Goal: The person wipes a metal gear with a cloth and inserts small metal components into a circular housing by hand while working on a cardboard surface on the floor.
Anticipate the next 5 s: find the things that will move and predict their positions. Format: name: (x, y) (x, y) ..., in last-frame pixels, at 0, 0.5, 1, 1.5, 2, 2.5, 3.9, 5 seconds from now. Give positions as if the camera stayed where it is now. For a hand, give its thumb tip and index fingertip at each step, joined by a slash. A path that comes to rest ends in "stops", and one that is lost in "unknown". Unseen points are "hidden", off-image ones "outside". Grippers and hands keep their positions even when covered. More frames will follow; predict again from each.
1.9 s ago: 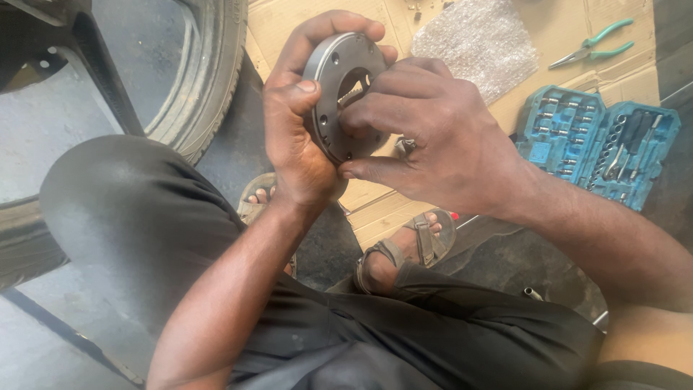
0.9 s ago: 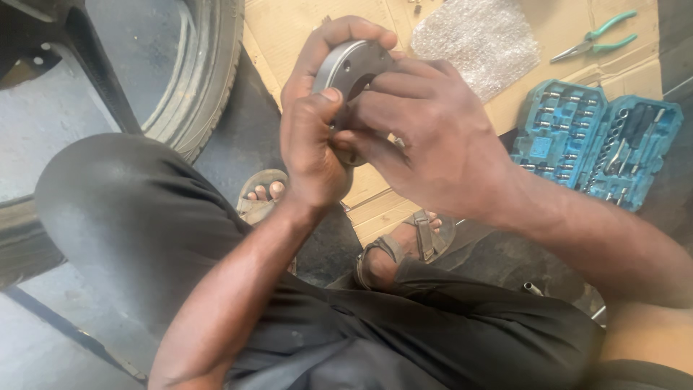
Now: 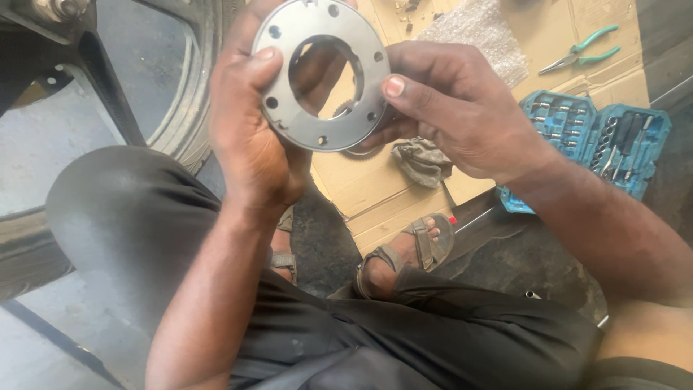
circular metal ring housing: (323, 74) (338, 69) (352, 65) (331, 74) (313, 80) (313, 84) (340, 75) (290, 68)
grey cloth rag: (421, 163) (421, 163) (421, 163) (421, 163) (415, 169) (396, 33) (418, 20) (345, 138)
left hand: (268, 61)/(299, 15) (290, 68)/(308, 11) (268, 39)/(331, 19) (251, 46)/(326, 55) (285, 45)/(307, 62) (298, 52)/(305, 62) (310, 49)/(326, 66) (285, 55)/(285, 54)
right hand: (389, 81)/(352, 76) (391, 90)/(367, 60) (401, 75)/(379, 49) (406, 68)/(397, 79) (401, 153)/(394, 149) (385, 29)/outside outside (321, 96)/(313, 80)

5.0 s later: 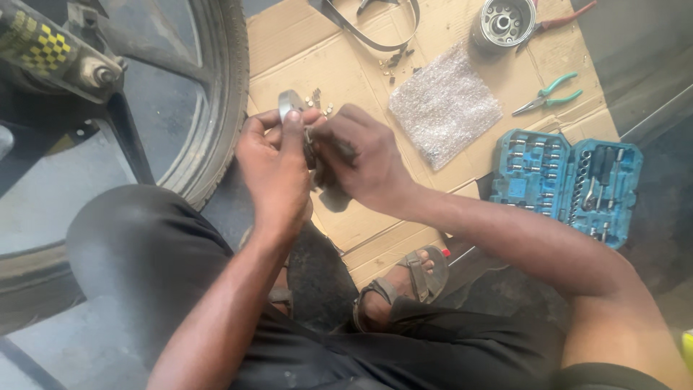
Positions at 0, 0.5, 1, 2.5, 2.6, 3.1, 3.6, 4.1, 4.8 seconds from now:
circular metal ring housing: (297, 125) (309, 121) (326, 112) (318, 166) (315, 163) (312, 160) (323, 164) (301, 148) (293, 156)
grey cloth rag: (332, 173) (346, 187) (365, 131) (346, 173) (339, 183) (333, 188) (342, 176) (307, 165) (332, 178)
left hand: (293, 114)/(293, 114) (264, 109)/(291, 104) (300, 102)/(302, 82) (293, 134)/(332, 99) (286, 132)/(329, 99) (284, 129)/(328, 96) (297, 129)/(341, 92) (260, 122)/(319, 94) (236, 124)/(312, 100)
right hand: (321, 146)/(315, 133) (351, 125)/(327, 118) (340, 131)/(357, 123) (330, 139)/(326, 131) (324, 167)/(319, 155) (327, 148)/(311, 139) (327, 140)/(318, 121) (309, 197)/(303, 184) (324, 161)/(324, 143)

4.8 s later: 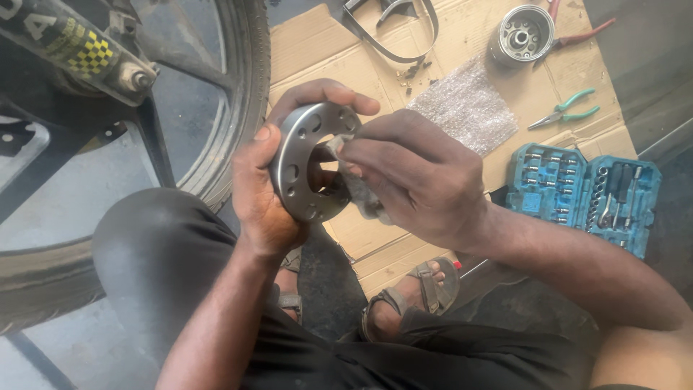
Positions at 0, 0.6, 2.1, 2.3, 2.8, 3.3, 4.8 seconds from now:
circular metal ring housing: (317, 161) (321, 168) (321, 165) (324, 163) (326, 166) (333, 168) (325, 158)
grey cloth rag: (360, 184) (347, 180) (361, 184) (357, 184) (400, 148) (377, 166) (363, 167)
left hand: (267, 129)/(337, 108) (262, 138)/(347, 111) (268, 143)/(344, 93) (270, 149)/(347, 100) (264, 141)/(340, 93) (295, 153)/(350, 96) (295, 136)/(335, 86)
right hand: (345, 167)/(347, 151) (338, 183)/(337, 165) (347, 162)/(339, 123) (341, 164)/(330, 132) (390, 95)/(401, 77) (362, 127)/(359, 116) (346, 142)/(337, 112)

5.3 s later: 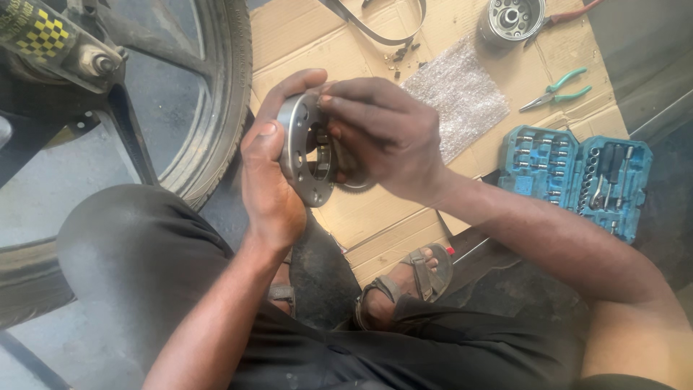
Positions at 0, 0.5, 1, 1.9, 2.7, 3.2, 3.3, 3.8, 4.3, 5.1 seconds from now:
circular metal ring housing: (307, 149) (311, 150) (313, 151) (305, 145) (295, 147) (295, 144) (292, 146) (303, 150) (315, 150) (306, 150)
grey cloth rag: (346, 157) (352, 146) (363, 124) (350, 132) (351, 134) (345, 139) (337, 153) (334, 168) (367, 139) (371, 139)
left hand: (273, 130)/(315, 78) (284, 127)/(328, 81) (282, 122)/(330, 78) (254, 111)/(316, 83) (241, 122)/(297, 97) (246, 117)/(291, 97) (247, 121)/(288, 102) (272, 124)/(304, 102) (270, 125)/(314, 98) (266, 123)/(314, 91)
right hand: (333, 127)/(327, 101) (339, 114)/(334, 103) (338, 113)/(339, 93) (330, 111)/(326, 96) (335, 113)/(329, 98) (319, 131)/(313, 114) (312, 140)/(312, 127) (307, 148)/(311, 133) (333, 123)/(340, 117) (353, 110)/(347, 98)

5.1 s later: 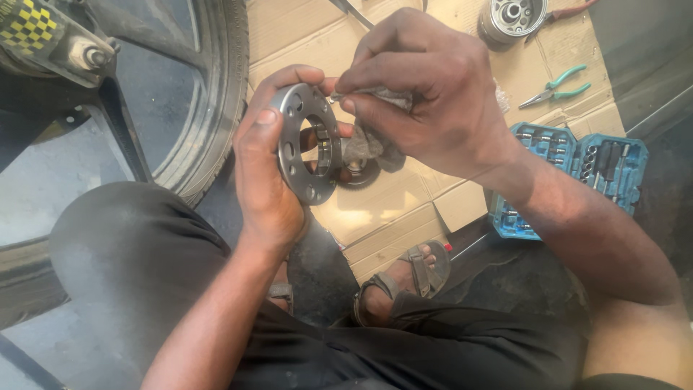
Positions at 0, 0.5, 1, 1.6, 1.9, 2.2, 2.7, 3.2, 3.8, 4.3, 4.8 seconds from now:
circular metal ring housing: (306, 143) (297, 142) (288, 143) (293, 156) (290, 155) (287, 155) (293, 155) (299, 158) (296, 155) (294, 142) (291, 142)
grey cloth rag: (374, 132) (372, 133) (383, 122) (388, 136) (386, 135) (382, 122) (384, 127) (359, 140) (358, 149) (354, 153) (336, 172)
left hand: (265, 114)/(314, 82) (257, 110)/(308, 71) (211, 130)/(296, 73) (211, 155)/(302, 84) (209, 154)/(297, 85) (205, 155)/(292, 86) (230, 167)/(303, 87) (260, 171)/(318, 88) (248, 166)/(312, 79) (241, 133)/(301, 82) (264, 97)/(265, 92)
right hand: (355, 102)/(350, 89) (354, 123)/(351, 112) (362, 111)/(359, 93) (365, 127)/(364, 107) (362, 125)/(361, 108) (361, 127)/(364, 107) (357, 127)/(359, 114) (348, 125)/(349, 114) (344, 126)/(347, 115) (338, 130)/(334, 116) (307, 199)/(306, 157)

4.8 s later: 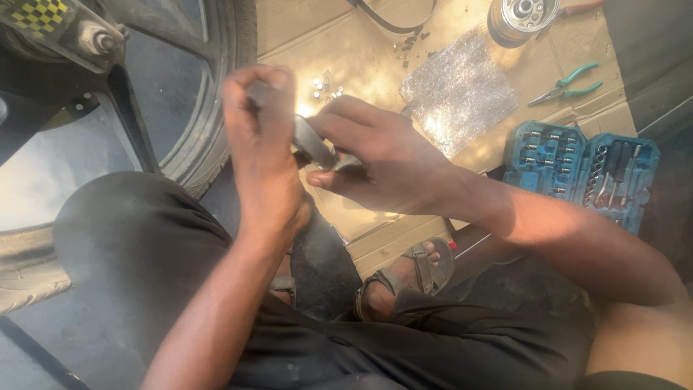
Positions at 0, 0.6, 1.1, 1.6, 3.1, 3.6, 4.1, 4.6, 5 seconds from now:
circular metal ring housing: (301, 132) (320, 95) (319, 119) (317, 121) (342, 207) (314, 193) (310, 184) stops
grey cloth rag: (346, 165) (376, 180) (376, 180) (376, 180) (423, 189) (424, 186) (422, 182) (418, 182) (416, 182)
left hand: (276, 85)/(275, 80) (232, 69)/(290, 57) (247, 86)/(296, 95) (218, 79)/(293, 92) (300, 192)/(324, 185) (270, 184)/(293, 174) (278, 182)/(292, 166) (294, 188)/(299, 165) (286, 195)/(296, 165)
right hand: (315, 191)/(315, 148) (357, 112)/(339, 95) (352, 125)/(333, 104) (350, 127)/(332, 106) (403, 192)/(412, 192) (409, 183)/(415, 181) (405, 180)/(412, 181) (403, 179)/(407, 180) (401, 180)/(402, 178)

